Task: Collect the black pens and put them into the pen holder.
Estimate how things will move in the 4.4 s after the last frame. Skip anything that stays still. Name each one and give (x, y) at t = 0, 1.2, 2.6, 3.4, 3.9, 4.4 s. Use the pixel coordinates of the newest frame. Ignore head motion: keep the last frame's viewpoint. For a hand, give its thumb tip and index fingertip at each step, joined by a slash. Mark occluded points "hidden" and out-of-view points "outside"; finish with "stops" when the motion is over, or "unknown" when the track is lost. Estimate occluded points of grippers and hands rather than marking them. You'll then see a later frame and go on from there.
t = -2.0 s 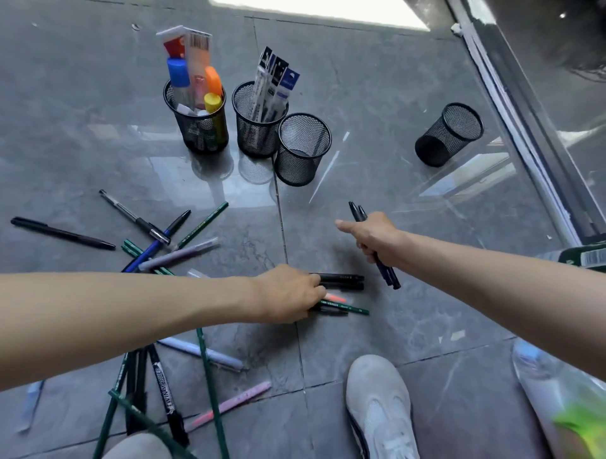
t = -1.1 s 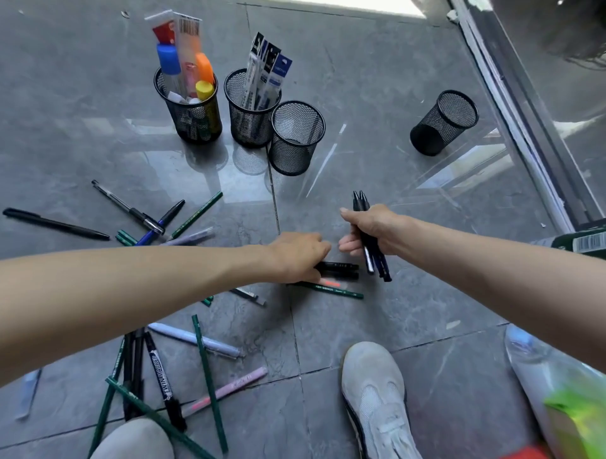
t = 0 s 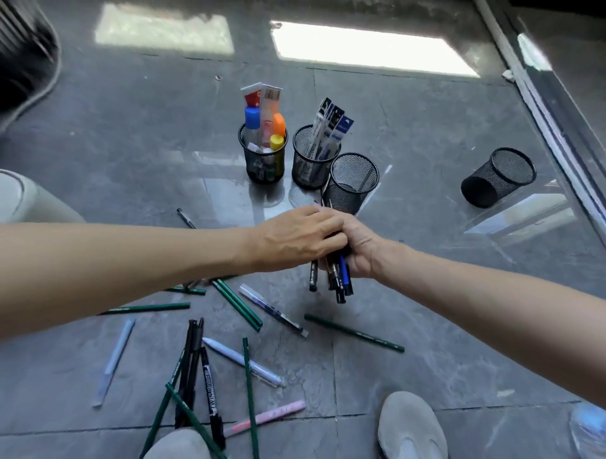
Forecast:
bunch of black pens: (336, 260) (283, 250) (265, 259) (264, 275) (260, 288) (237, 291)
left hand: (321, 232)/(327, 239) (231, 233)/(225, 234) (155, 244)/(160, 235) (188, 345)/(177, 350) (198, 343)/(181, 348) (214, 282)/(222, 284)
right hand: (303, 207)/(304, 222) (254, 230)/(261, 239) (235, 246)/(245, 249) (229, 263)/(234, 269) (225, 278)/(228, 280) (209, 257)/(211, 281)

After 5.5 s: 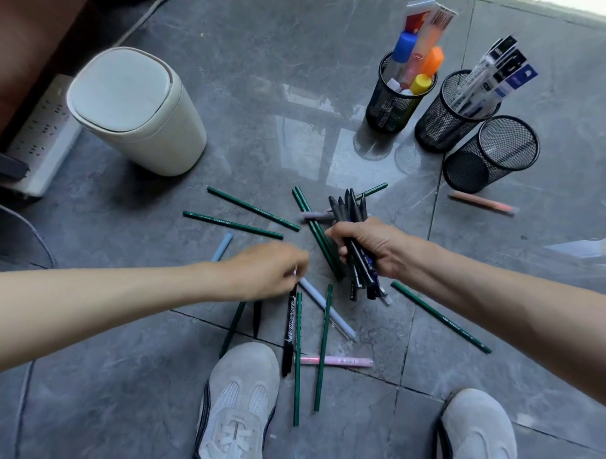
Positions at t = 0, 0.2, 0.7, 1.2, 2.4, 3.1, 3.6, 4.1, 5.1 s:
bunch of black pens: (356, 245) (362, 243) (363, 243) (366, 241) (426, 235) (409, 223) (457, 180) outside (547, 116)
black marker with white lettering: (289, 328) (286, 332) (241, 292) (262, 284) hidden hidden hidden hidden hidden
clear gel pen with dark grip: hidden hidden hidden hidden (371, 274) (389, 230) hidden hidden hidden
green pencil: (239, 312) (239, 312) (239, 312) (265, 284) (263, 277) stops
left hand: (295, 273)/(299, 273) (267, 317)/(278, 320) (248, 278)/(257, 284) (266, 259)/(273, 261) (361, 253)/(366, 246) (379, 206)/(382, 211) (424, 167)/(427, 161) (571, 138)/(580, 106) (504, 143)/(525, 109)
right hand: (324, 235)/(334, 236) (328, 235)/(341, 238) (327, 229)/(340, 233) (334, 225)/(337, 228) (400, 227)/(408, 225) (391, 201)/(373, 208) (428, 173)/(436, 173) (567, 87)/(585, 85) (516, 95)/(524, 102)

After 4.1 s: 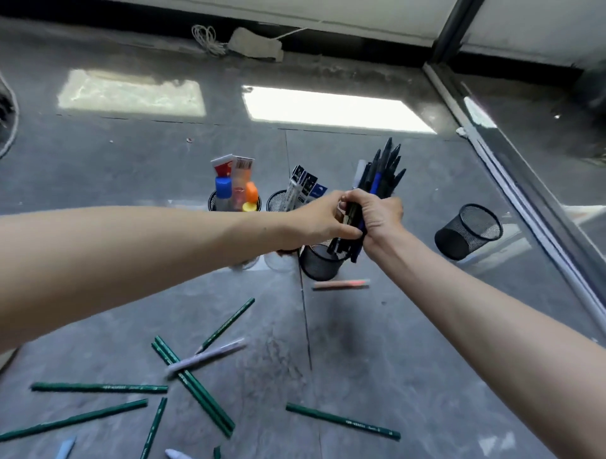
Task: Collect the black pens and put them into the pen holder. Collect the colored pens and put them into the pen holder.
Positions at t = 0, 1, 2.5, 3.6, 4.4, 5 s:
bunch of black pens: (367, 201) (343, 217) (331, 234) stops
bunch of colored pens: hidden hidden hidden (253, 344) (240, 417) (235, 410)
orange pen: (341, 284) (341, 284) (334, 292) (253, 345) hidden hidden
lavender pen: (206, 356) (206, 356) (209, 352) (244, 320) hidden hidden
pale blue retractable pen: outside outside outside outside (241, 426) (239, 409)
left hand: (359, 235)/(356, 210) (328, 240)/(331, 212) (245, 306)/(246, 297) (232, 338)/(214, 343) (168, 397)/(189, 400) outside
right hand: (342, 200)/(351, 197) (315, 209)/(327, 208) (355, 296)/(351, 290) (213, 326)/(222, 333) (186, 429)/(217, 431) (175, 405)/(192, 430)

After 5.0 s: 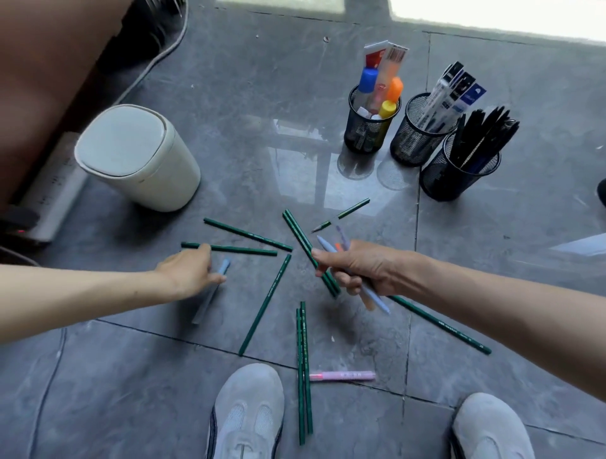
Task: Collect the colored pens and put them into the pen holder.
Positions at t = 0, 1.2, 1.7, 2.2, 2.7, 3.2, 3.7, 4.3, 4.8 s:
bunch of colored pens: (354, 272) (396, 292) (399, 287) (404, 286) (388, 271) (428, 191) (517, 98) (464, 150) (463, 147)
pink pen: (340, 376) (345, 374) (339, 383) (350, 384) (384, 279) (426, 197) hidden hidden hidden
light blue capped pen: (211, 291) (394, 291) hidden hidden hidden hidden hidden hidden hidden
left hand: (226, 276)/(204, 267) (339, 371)/(344, 345) (337, 366)/(332, 349) (334, 365)/(341, 357) (363, 259)/(367, 265) (384, 192)/(425, 176) (488, 131)/(491, 123) (463, 137)/(461, 132) (515, 143)/(518, 131)
right hand: (309, 253)/(319, 275) (359, 271)/(380, 276) (365, 262)/(378, 268) (372, 256)/(380, 268) (368, 220)/(356, 249) (406, 166)/(407, 176) (498, 62)/(507, 78) (472, 119)/(477, 117) (537, 120)/(533, 119)

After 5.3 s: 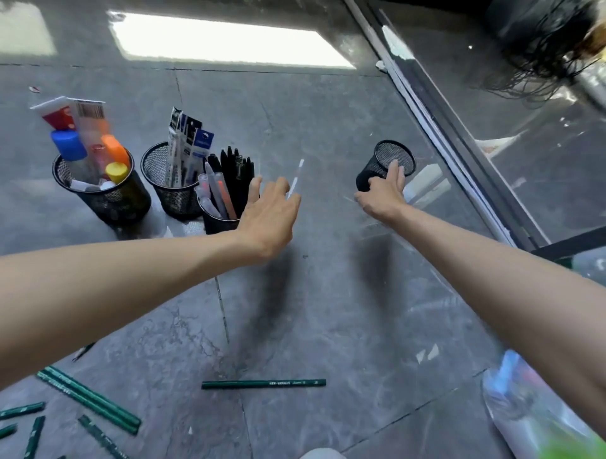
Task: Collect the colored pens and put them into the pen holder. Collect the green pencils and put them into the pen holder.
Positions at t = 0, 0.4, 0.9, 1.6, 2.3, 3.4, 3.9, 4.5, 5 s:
bunch of green pencils: hidden hidden hidden hidden hidden (148, 359) (157, 316) (107, 367) (117, 375)
black mesh pen holder: (385, 166) (378, 177) (304, 231) (177, 233) stops
green pencil: (264, 383) (264, 383) (264, 383) (264, 383) (253, 382) (140, 364) hidden hidden hidden
sharpened green pencil: (100, 327) (100, 327) (100, 327) (100, 327) (122, 323) hidden hidden hidden hidden
pair of green pencils: (87, 399) (87, 399) (87, 399) (87, 399) (87, 399) (86, 396) (61, 352) (84, 390) hidden
left hand: (271, 211)/(289, 201) (276, 210)/(293, 199) (192, 264)/(235, 241) (92, 331)/(74, 309) (112, 329)/(105, 315) (32, 404)/(45, 389) (19, 352)/(39, 348) (61, 376)/(94, 349) (48, 389)/(69, 385)
right hand: (361, 194)/(367, 190) (358, 184)/(360, 196) (284, 266)/(276, 251) (175, 279)/(150, 261) (248, 381)/(263, 364) (99, 356)/(105, 378) (133, 298)/(122, 320) (80, 330)/(43, 362) (69, 365)/(66, 376)

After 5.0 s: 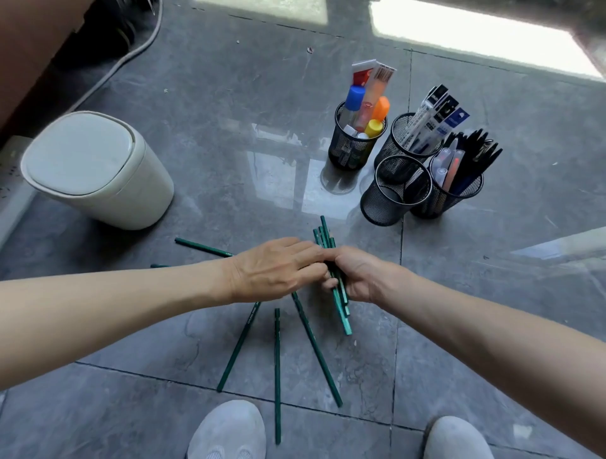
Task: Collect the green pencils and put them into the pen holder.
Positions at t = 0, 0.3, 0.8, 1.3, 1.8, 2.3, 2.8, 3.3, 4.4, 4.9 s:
bunch of green pencils: (334, 275) (352, 287) (355, 291) (351, 304) (338, 312) (341, 294) (325, 293) (332, 288) (318, 283) (324, 281)
green pencil: (317, 350) (317, 350) (316, 371) (279, 381) (337, 322) hidden hidden hidden hidden hidden
green pencil: (277, 377) (277, 377) (277, 377) (279, 382) (337, 323) hidden hidden hidden hidden hidden
green pencil: (242, 337) (242, 337) (242, 337) (242, 337) (242, 337) (242, 337) (240, 324) (211, 249) (308, 280) hidden
green pencil: (223, 253) (223, 253) (223, 253) (223, 253) (223, 253) (223, 253) (223, 253) (229, 256) (304, 277) (293, 270)
left hand: (308, 261)/(314, 265) (278, 301)/(292, 300) (299, 317)/(293, 319) (274, 322)/(279, 326) (303, 277)/(304, 277) (258, 275)/(254, 269) (243, 322)/(240, 315) (212, 247)/(224, 247) (323, 270)/(319, 266) (295, 241)/(292, 254)
right hand: (306, 253)/(308, 259) (316, 262)/(319, 273) (325, 268)/(324, 277) (319, 279)/(317, 293) (311, 256)/(300, 299) (308, 266)/(310, 277) (295, 261)/(291, 272) (305, 253)/(302, 267) (296, 236)/(285, 259) (299, 266)/(290, 258)

